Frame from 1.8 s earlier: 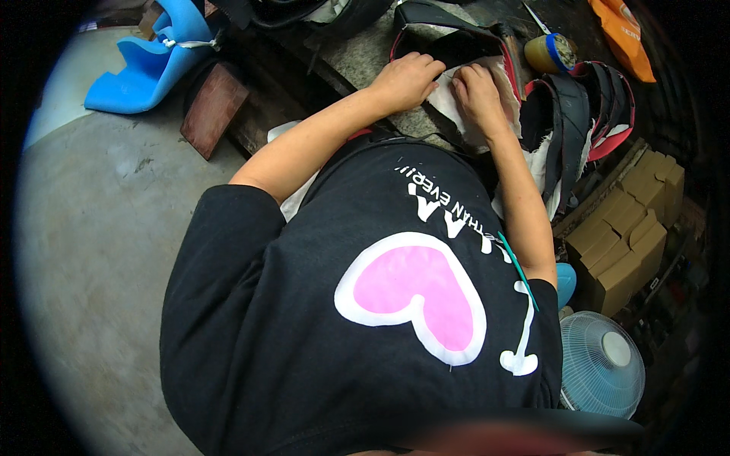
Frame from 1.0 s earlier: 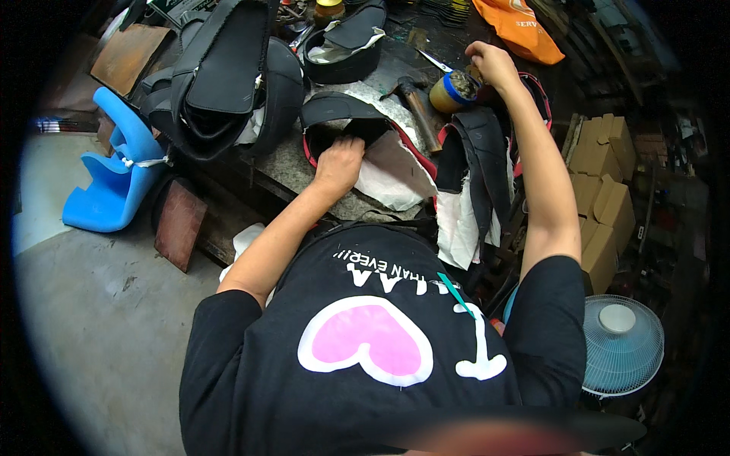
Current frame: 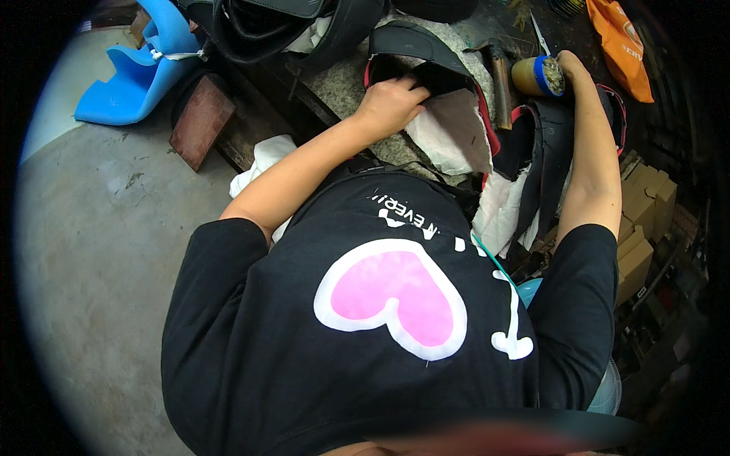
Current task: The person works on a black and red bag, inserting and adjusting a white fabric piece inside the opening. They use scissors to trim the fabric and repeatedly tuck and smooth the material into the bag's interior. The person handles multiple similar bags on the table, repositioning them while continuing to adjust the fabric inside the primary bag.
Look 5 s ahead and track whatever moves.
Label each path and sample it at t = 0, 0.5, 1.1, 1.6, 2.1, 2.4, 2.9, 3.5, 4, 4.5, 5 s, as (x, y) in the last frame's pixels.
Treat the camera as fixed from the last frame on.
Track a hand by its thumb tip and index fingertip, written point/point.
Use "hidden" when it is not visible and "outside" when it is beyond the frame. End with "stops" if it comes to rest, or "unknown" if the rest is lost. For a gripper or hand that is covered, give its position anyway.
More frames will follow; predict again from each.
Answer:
black and red bag with white fabric lining: (433, 93) (434, 96) (433, 93) (448, 85) (444, 88) (444, 87) (442, 88) (439, 88) (436, 90) (453, 92) (453, 92)
blue-handled scissors: (545, 48) (577, 38) (485, 157) (504, 143) (478, 138) (471, 133) (474, 135) (467, 127) (457, 134) (477, 141) (456, 143)
left hand: (421, 109)/(424, 95) (420, 100)/(419, 98) (427, 109)/(435, 96) (423, 77)/(437, 66) (424, 82)/(425, 80) (422, 74)/(426, 71) (423, 89)/(426, 85) (425, 78)/(422, 75) (424, 77)/(420, 76) (369, 78)/(361, 79) (379, 75)/(371, 79)
right hand: (555, 62)/(555, 59) (574, 39)/(583, 29) (501, 182)/(518, 170) (505, 149)/(525, 147) (490, 157)/(509, 151) (480, 150)/(502, 147) (479, 149)/(503, 143) (471, 142)/(494, 139) (457, 146)/(482, 141) (480, 168)/(501, 155) (456, 141)/(466, 170)

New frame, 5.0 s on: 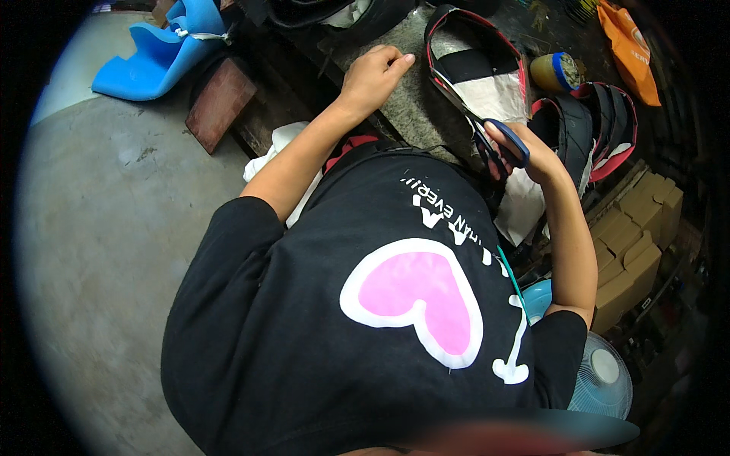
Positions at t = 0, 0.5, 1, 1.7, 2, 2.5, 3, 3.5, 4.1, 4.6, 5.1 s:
blue-handled scissors: (484, 125) (574, 83) (602, 126) (601, 110) (604, 125) stops
left hand: (410, 58)/(400, 63) (409, 71)/(402, 68) (409, 75)/(400, 60) (430, 49)/(418, 29) (448, 65)/(448, 53) (460, 44)/(465, 59) (420, 54)/(427, 65) (430, 59)/(437, 61) (373, 59)/(372, 80) (387, 105)/(364, 95) outside
right hand: (484, 123)/(491, 154) (576, 103)/(577, 106) (599, 148)/(612, 149) (601, 117)/(599, 128) (519, 74)/(489, 97) (507, 68)/(442, 36) (399, 92)/(403, 46) (522, 72)/(431, 54) (515, 66)/(452, 59) (532, 81)/(541, 62) (377, 109)/(382, 83)

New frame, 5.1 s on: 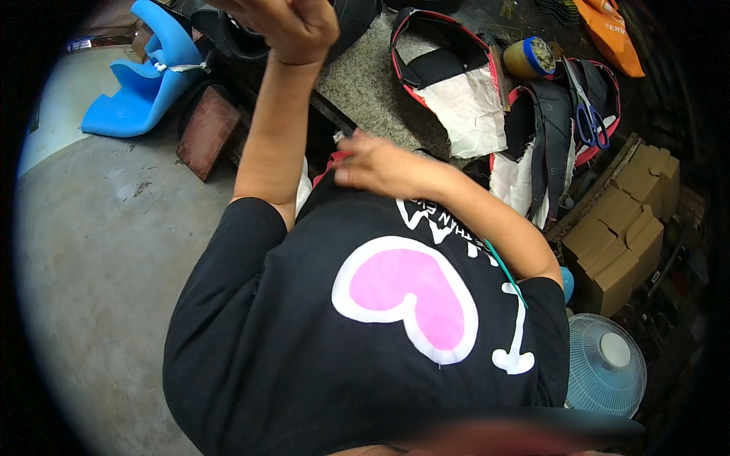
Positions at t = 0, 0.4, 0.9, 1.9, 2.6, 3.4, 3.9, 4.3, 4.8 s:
black and red bag with white fabric lining: (449, 78) (447, 73) (440, 81) (435, 81) (433, 83) (430, 83) (439, 80) (432, 82) (440, 63)
left hand: outside (421, 81)/(435, 64) (413, 97)/(409, 83) (400, 85)/(398, 80) (390, 103)/(393, 96) (396, 122)/(403, 106) (415, 120)/(423, 94) (413, 121)/(424, 99) (432, 69)/(433, 54)
right hand: (348, 124)/(351, 98) (452, 94)/(448, 75) (449, 105)/(448, 84) (417, 136)/(403, 111) (421, 135)/(405, 104) (433, 111)/(427, 93) (443, 90)/(440, 75) (470, 76)/(485, 58) (471, 56)/(481, 42)

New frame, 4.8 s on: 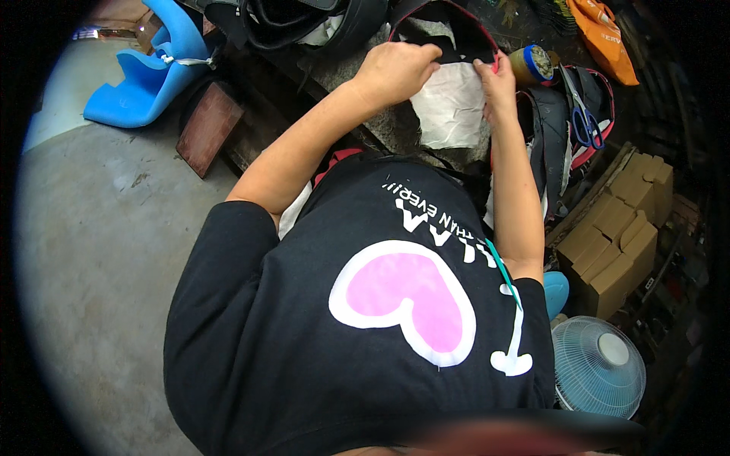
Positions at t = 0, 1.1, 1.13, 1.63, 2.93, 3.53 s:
black and red bag with white fabric lining: (445, 66) (431, 84) (431, 84) (432, 86) (425, 87) (440, 88)
left hand: (437, 71)/(438, 58) (433, 84)/(444, 76) (435, 83)/(444, 75) (451, 81)/(440, 69) (450, 82)/(455, 54) (468, 73)/(480, 61)
right hand: (473, 61)/(483, 49) (459, 72)/(473, 64) (459, 72)/(473, 65) (458, 73)/(474, 67) (495, 86)/(505, 80) (586, 123)/(589, 115)

